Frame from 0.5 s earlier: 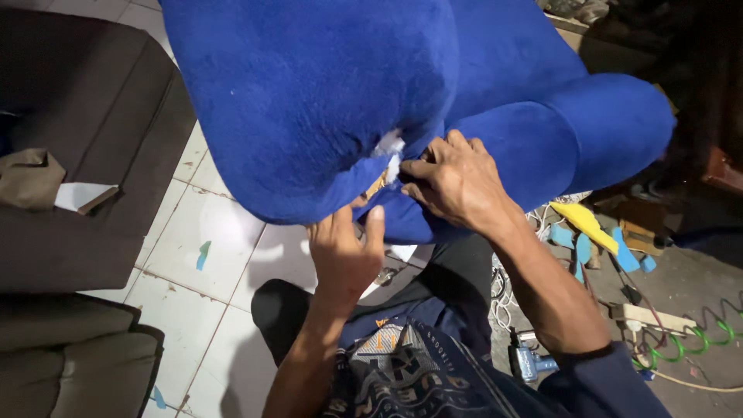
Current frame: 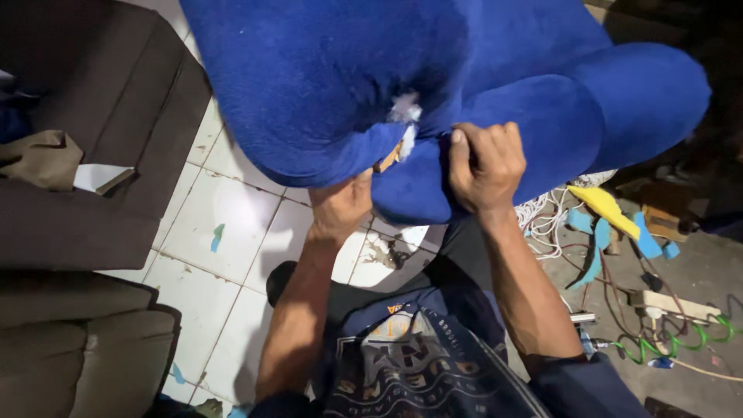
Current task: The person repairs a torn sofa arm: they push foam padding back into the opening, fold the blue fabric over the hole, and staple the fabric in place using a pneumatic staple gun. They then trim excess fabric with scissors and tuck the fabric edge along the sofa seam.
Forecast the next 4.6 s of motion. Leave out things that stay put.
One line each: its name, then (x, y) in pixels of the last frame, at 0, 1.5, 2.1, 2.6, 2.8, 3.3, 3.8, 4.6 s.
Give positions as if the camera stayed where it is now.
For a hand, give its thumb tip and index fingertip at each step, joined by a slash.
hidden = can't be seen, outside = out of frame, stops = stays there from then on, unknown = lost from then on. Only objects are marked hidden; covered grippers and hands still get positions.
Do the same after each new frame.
blue upholstered sofa: (441, 87) (398, 112) (412, 87) (475, 78) (474, 58) (464, 66) (519, 83) (546, 88)
left hand: (369, 170)/(367, 159) (337, 173)/(340, 163) (325, 133)/(326, 122) (346, 135)/(345, 131) (365, 117)/(375, 118) (341, 110)/(354, 105) (399, 146)/(416, 136) (453, 229)/(424, 194)
right hand: (460, 132)/(458, 131) (522, 173)/(521, 142) (396, 171)/(412, 135) (447, 161)/(458, 127) (454, 157)/(460, 124) (518, 147)/(526, 121) (613, 122)/(619, 90) (461, 214)/(461, 203)

